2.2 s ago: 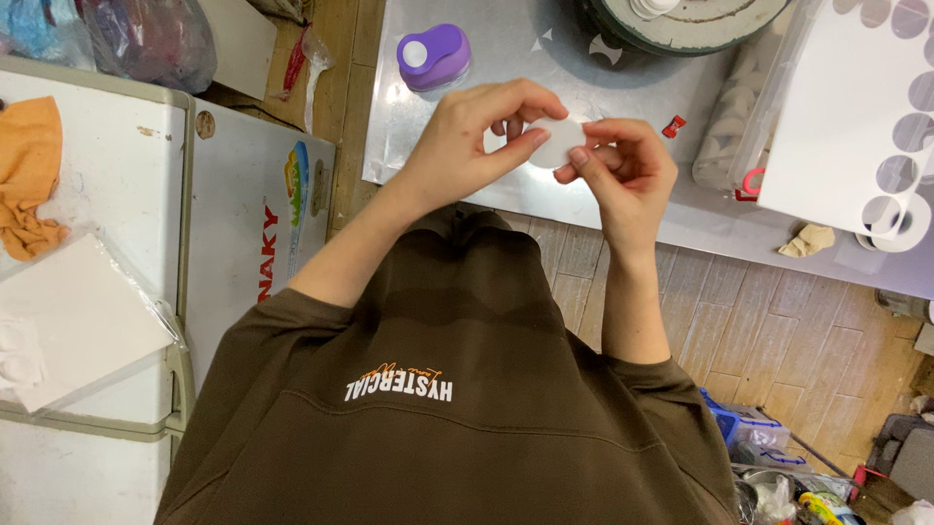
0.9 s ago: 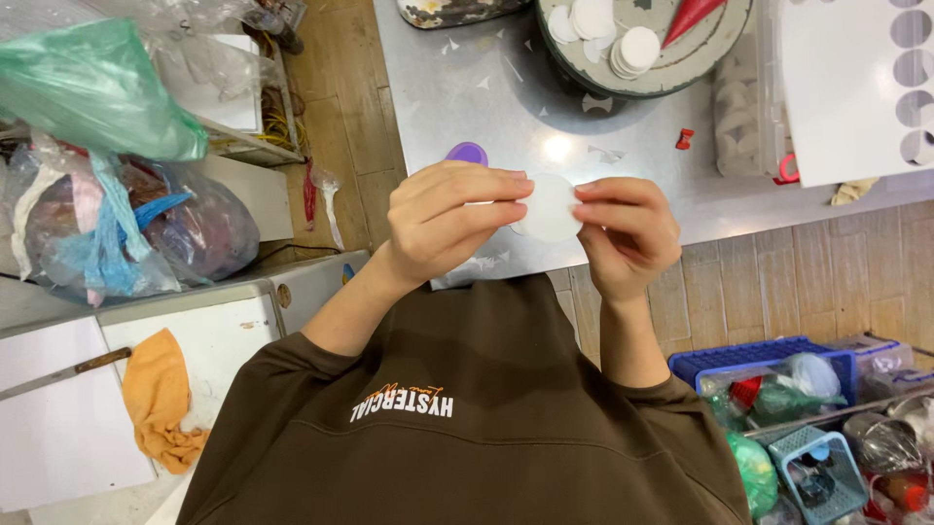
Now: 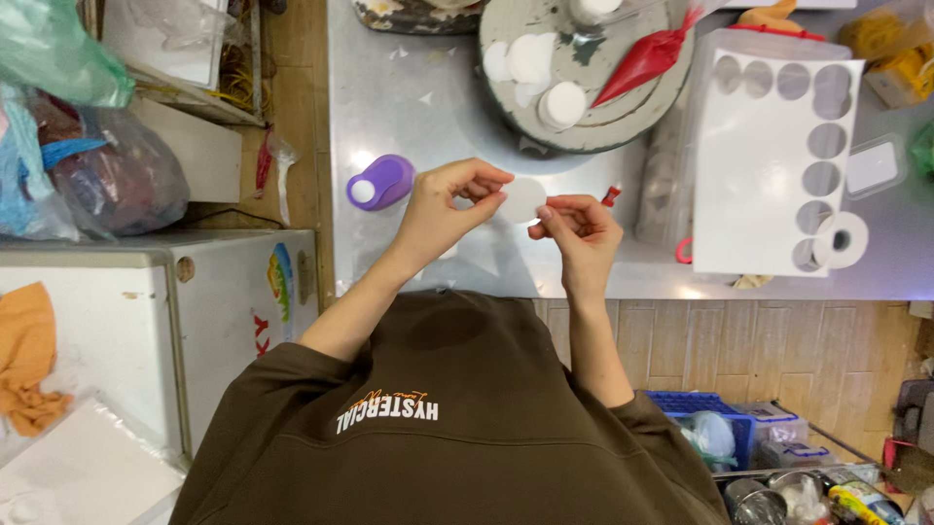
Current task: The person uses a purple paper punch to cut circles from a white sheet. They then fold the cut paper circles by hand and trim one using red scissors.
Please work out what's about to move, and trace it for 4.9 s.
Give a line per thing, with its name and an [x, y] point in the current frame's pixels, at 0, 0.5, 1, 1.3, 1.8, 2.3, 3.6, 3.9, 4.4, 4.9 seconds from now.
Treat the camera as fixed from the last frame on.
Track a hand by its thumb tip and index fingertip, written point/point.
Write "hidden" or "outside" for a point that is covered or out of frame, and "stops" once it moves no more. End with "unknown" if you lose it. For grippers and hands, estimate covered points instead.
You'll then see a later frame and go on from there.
white paper circle: [521, 200] [523, 160] [482, 210] [482, 212] [481, 215] [481, 219] [481, 219] [481, 219] [481, 219] hidden
stack of white paper circles: hidden hidden [396, 218] [391, 226] [397, 211] [453, 198] [491, 199] [485, 208] [503, 193] [484, 211]
crescent-shaped white paper piece: hidden hidden hidden hidden hidden hidden hidden hidden [436, 179] [422, 216]
left hand: [500, 196]/[506, 179] [507, 151]/[511, 135] [393, 234]/[378, 200] [395, 242]/[380, 219] [386, 213]/[365, 199] [383, 204]/[347, 177] [416, 188]/[392, 177] [463, 194]/[456, 189] [440, 175]/[426, 164] [455, 187]/[461, 174]
right hand: [545, 207]/[550, 199] [545, 166]/[547, 156] [493, 209]/[496, 203] [437, 219]/[435, 201] [410, 215]/[414, 207] [458, 208]/[459, 198] [492, 217]/[497, 192] [489, 222]/[491, 200] [502, 210]/[503, 203] [485, 227]/[490, 222]

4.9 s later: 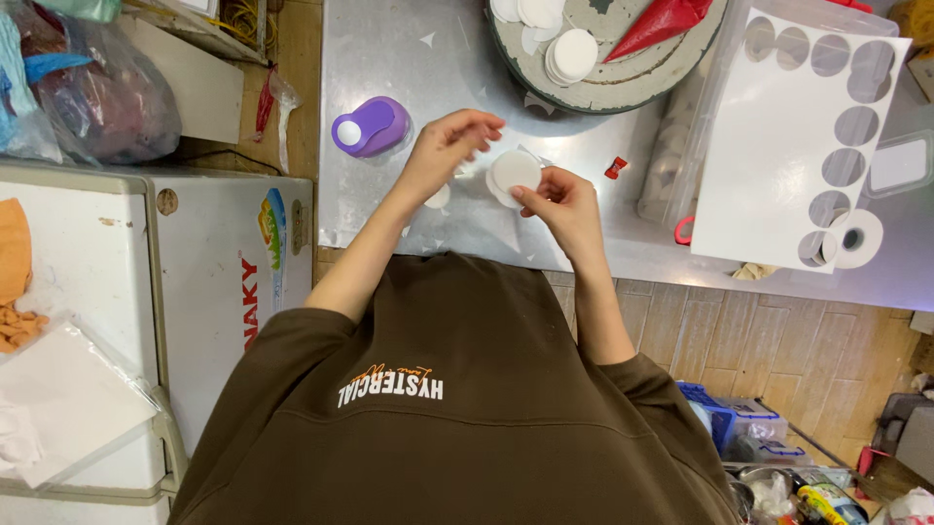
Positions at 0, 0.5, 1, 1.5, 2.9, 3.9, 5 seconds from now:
stack of white paper circles: [515, 174] [514, 161] [509, 161] [521, 160] [507, 190] [514, 192] [557, 182]
white paper circle: [438, 197] [438, 197] [438, 197] [438, 197] [389, 185] hidden hidden
crescent-shaped white paper piece: [466, 169] [466, 169] [466, 169] [466, 169] [434, 188] [463, 165] [463, 165]
left hand: [487, 144]/[494, 131] [484, 152]/[487, 139] [477, 145]/[462, 141] [512, 160]/[526, 118] [390, 194]/[376, 183] [510, 208]/[502, 176] [546, 195]/[568, 161]
right hand: [515, 191]/[520, 186] [527, 176]/[528, 167] [519, 177]/[522, 169] [520, 168]/[532, 147] [431, 197]/[443, 177] [529, 188]/[526, 178] [576, 156]/[549, 147]

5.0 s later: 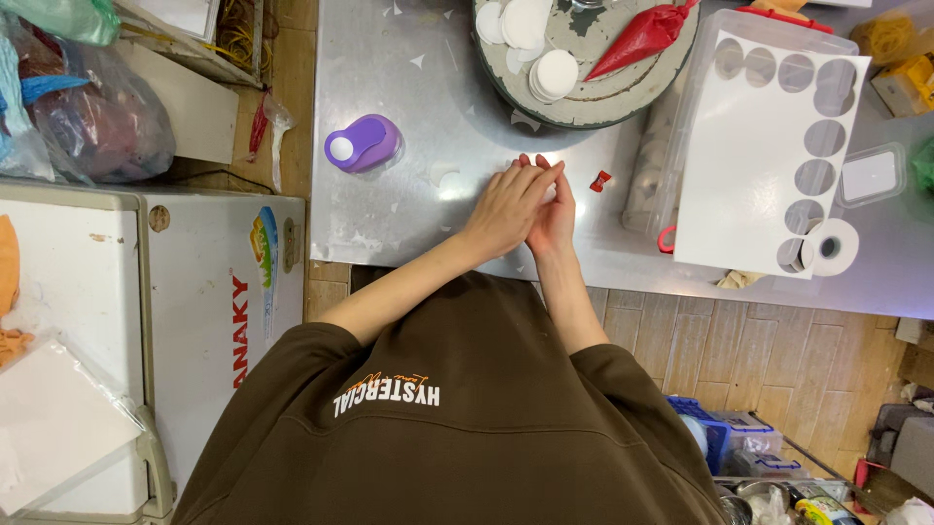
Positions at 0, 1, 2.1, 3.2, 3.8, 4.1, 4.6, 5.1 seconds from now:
white sheet with punched holes: [765, 153] [765, 153] [765, 153] [765, 153] [765, 153] [765, 153] [765, 188] [774, 184]
red scissors: [667, 239] [667, 239] [667, 239] [667, 239] [667, 239] [667, 239] [667, 239] [712, 249]
stack of white paper circles: [547, 190] [522, 192] outside hidden hidden hidden hidden hidden
crescent-shaped white paper piece: [454, 185] [454, 185] [454, 185] [454, 185] [454, 181] [452, 181] [462, 205] [481, 220]
left hand: [538, 201]/[558, 168] [512, 220]/[500, 201] [484, 161]/[471, 128] [452, 169]/[451, 152] [453, 182]/[447, 164] [452, 185]/[450, 168] [467, 218]/[467, 209] [485, 241]/[490, 222]
right hand: [565, 166]/[540, 157] [537, 185]/[529, 183] outside unknown

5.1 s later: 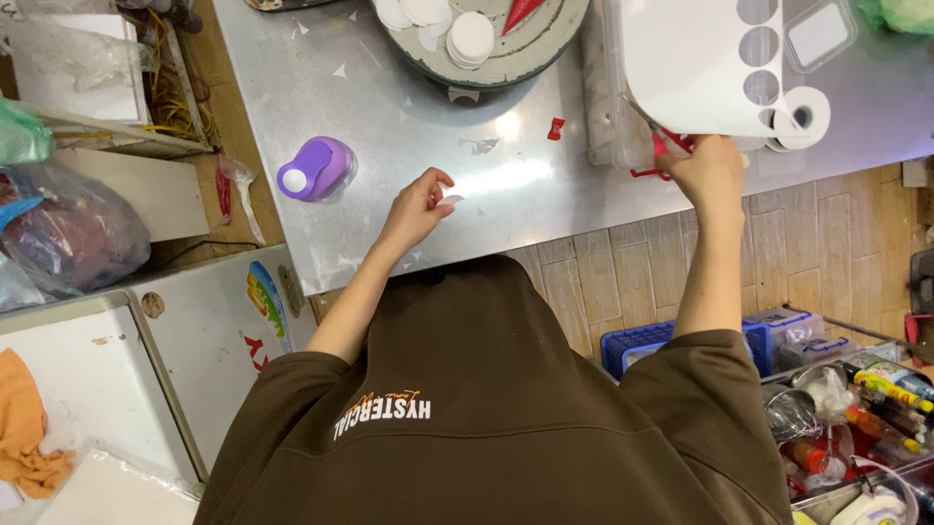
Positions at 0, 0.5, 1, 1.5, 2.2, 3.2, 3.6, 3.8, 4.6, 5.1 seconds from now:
white sheet with punched holes: [700, 58] [692, 38] stops
red scissors: [671, 146] [639, 200] [533, 177] [529, 178] [539, 188] [541, 155] [480, 166] [454, 169] [446, 160] [431, 152]
crescent-shaped white paper piece: [450, 198] [446, 179] [449, 159] [445, 164] [454, 197] [452, 140] [397, 99] [395, 95] [404, 107] [393, 115]
left hand: [451, 211]/[449, 192] [452, 178]/[452, 167] [458, 166]/[460, 155] [448, 160]/[447, 151] [454, 200]/[449, 180] [434, 157]/[433, 122] [392, 119]/[376, 82] [387, 111]/[372, 74] [393, 119]/[381, 84] [385, 129]/[376, 96]
right hand: [659, 160]/[677, 137] [619, 231]/[624, 191] [474, 196]/[495, 158] [460, 190]/[485, 152] [479, 217]/[487, 177] [475, 161]/[495, 137] [449, 187]/[446, 143] [434, 205]/[420, 157] [423, 192]/[413, 158] [410, 179]/[403, 157]

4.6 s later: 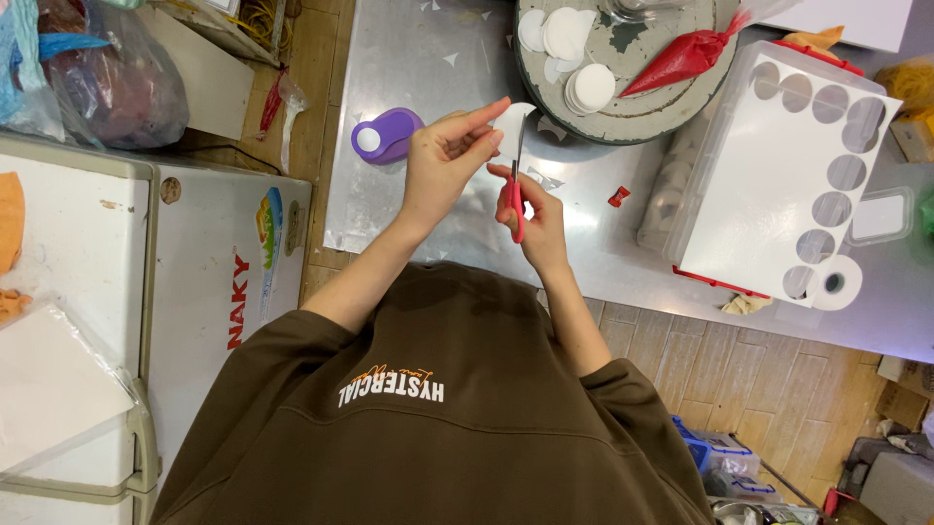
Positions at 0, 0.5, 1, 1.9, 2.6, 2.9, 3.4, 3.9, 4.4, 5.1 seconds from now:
purple paper punch: [385, 136] [385, 136] [385, 136] [385, 136] [385, 136] [385, 136] [385, 136] [385, 136] [385, 136] [413, 190]
white sheet with punched holes: [784, 178] [784, 178] [784, 178] [784, 178] [809, 239] [720, 249] [675, 285] [558, 262] [491, 276] [467, 239]
red scissors: [515, 185] [504, 171] [510, 199] [626, 210] stops
crescent-shaped white paper piece: [511, 128] [494, 130] [527, 55] hidden hidden hidden hidden hidden hidden hidden
left hand: [496, 136]/[502, 100] [483, 139]/[488, 106] [516, 56]/[512, 45] [506, 191]/[504, 187] [551, 260]/[550, 253] [622, 241]/[631, 241] [589, 252]/[599, 229] [485, 218]/[508, 171] [438, 213]/[452, 188] [398, 203]/[405, 180]
right hand: [491, 213]/[492, 174] [482, 193]/[481, 167] [521, 218]/[534, 199] [718, 290]/[722, 294] [799, 314]/[812, 321] [707, 342]/[726, 347] [691, 350]/[690, 319] [573, 261]/[573, 244] [510, 286]/[514, 287] [488, 244]/[498, 241]

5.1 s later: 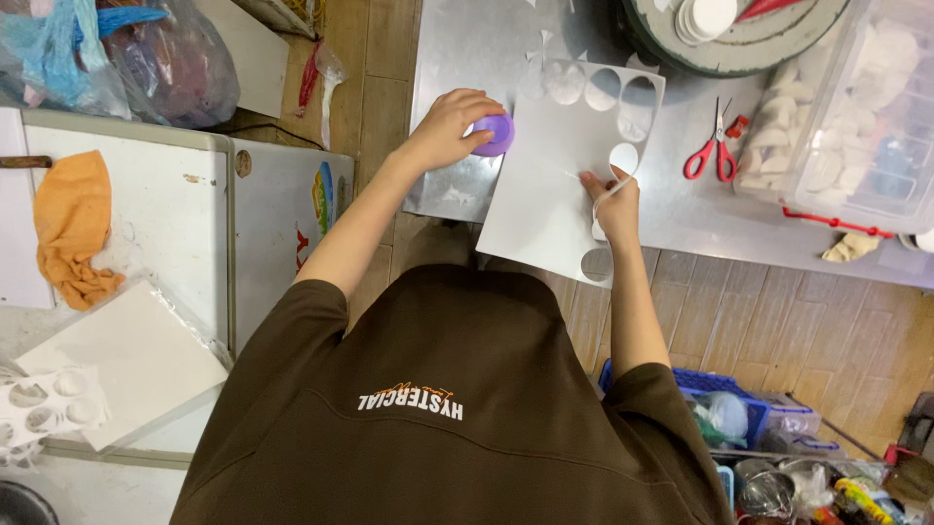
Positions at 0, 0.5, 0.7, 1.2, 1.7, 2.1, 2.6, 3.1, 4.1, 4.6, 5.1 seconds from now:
white sheet with punched holes: [565, 168] [541, 159] [527, 158] [528, 163] [528, 158] [530, 164] [531, 133] [532, 135] [539, 102] stops
left hand: [492, 132]/[498, 107] [484, 68]/[471, 61] [469, 61]/[466, 56] [460, 60]/[459, 50] [454, 67]/[456, 58] [461, 67]/[460, 56] [469, 65]/[465, 54] [465, 71]/[464, 72] [479, 67]/[469, 64] [477, 71]/[471, 68] [474, 74]/[472, 78]
right hand: [582, 175]/[590, 172] [553, 166]/[561, 157] [539, 161]/[549, 153] [539, 163]/[548, 162] [540, 161]/[546, 159] [544, 161]/[552, 156] [545, 135]/[554, 136] [546, 138]/[556, 137] [556, 101]/[566, 99] stops

